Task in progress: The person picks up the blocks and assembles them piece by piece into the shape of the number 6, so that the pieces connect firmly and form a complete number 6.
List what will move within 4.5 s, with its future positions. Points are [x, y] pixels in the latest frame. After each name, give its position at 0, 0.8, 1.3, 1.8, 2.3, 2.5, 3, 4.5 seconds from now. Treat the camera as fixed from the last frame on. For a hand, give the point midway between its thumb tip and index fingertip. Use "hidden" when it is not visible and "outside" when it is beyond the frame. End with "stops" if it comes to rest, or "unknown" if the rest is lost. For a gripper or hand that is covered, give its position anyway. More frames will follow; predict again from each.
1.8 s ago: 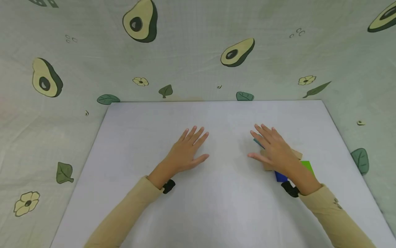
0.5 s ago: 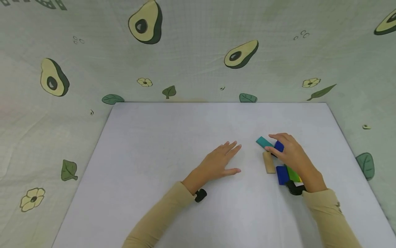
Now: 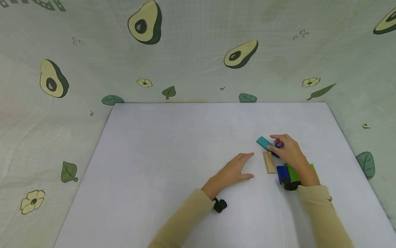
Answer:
teal block: [265, 143] [265, 143] [264, 142] [265, 142] [265, 141] [261, 139] [251, 139] [215, 133]
plain wooden block: [270, 163] [270, 163] [270, 162] [271, 163] [266, 165] [260, 164] [240, 156] [197, 144]
left hand: [256, 166] [271, 164] [272, 163] [271, 165] [267, 168] [262, 166] [240, 159] [197, 146]
right hand: [273, 142] [272, 146] [272, 146] [272, 146] [272, 145] [269, 143] [257, 141] [220, 131]

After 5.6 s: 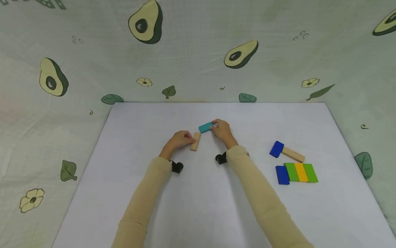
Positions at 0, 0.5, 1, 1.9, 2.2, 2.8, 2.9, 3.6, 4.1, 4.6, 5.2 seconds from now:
right hand: [212, 124] [212, 124] [212, 123] [213, 122] [214, 122] [223, 124] [225, 126] [253, 151] [273, 166] [287, 176] [288, 181]

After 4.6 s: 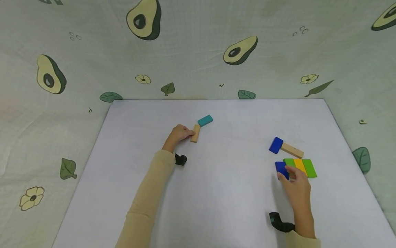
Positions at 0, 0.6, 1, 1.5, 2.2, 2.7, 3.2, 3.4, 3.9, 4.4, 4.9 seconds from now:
dark blue block: [282, 170] [281, 170] [280, 170] [279, 171] [259, 164] [243, 161] [237, 160] [231, 158] [218, 157] [207, 156] [201, 156]
right hand: [287, 172] [287, 176] [286, 176] [285, 177] [264, 172] [249, 167] [241, 166] [236, 164] [222, 162] [210, 161] [204, 158]

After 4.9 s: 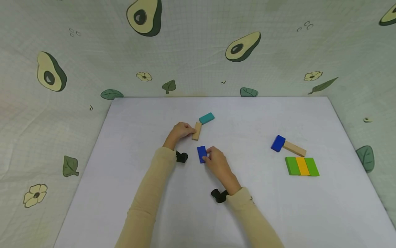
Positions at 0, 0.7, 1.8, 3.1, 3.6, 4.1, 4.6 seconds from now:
dark blue block: [202, 154] [196, 150] stops
left hand: [194, 132] [194, 133] [194, 132] [195, 131] [192, 132] [192, 142] [193, 146]
right hand: [206, 156] [199, 152] stops

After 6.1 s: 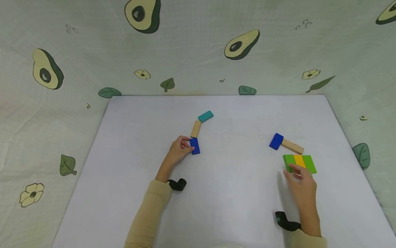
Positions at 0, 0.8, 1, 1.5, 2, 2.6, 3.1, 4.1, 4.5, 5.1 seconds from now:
lime green block: [290, 163] [289, 163] [289, 163] [288, 163] [279, 163] [252, 162] [235, 162] [212, 164] [207, 165] [198, 163]
right hand: [292, 169] [297, 169] [295, 170] [294, 171] [285, 170] [258, 170] [240, 170] [216, 173] [212, 169] [204, 167]

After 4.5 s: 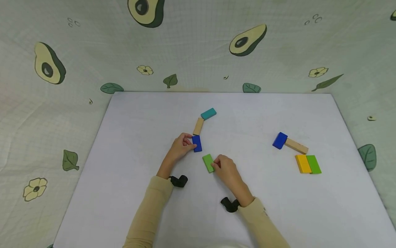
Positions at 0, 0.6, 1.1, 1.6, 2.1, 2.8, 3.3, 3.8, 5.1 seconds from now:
lime green block: [209, 163] [200, 161] stops
left hand: [194, 142] [194, 142] [194, 142] [194, 142] [194, 142] [194, 142] [193, 143] [193, 152] [196, 160]
right hand: [215, 167] [206, 165] [205, 163] [205, 163] [205, 162] [213, 161] [240, 161] [281, 158] [311, 170]

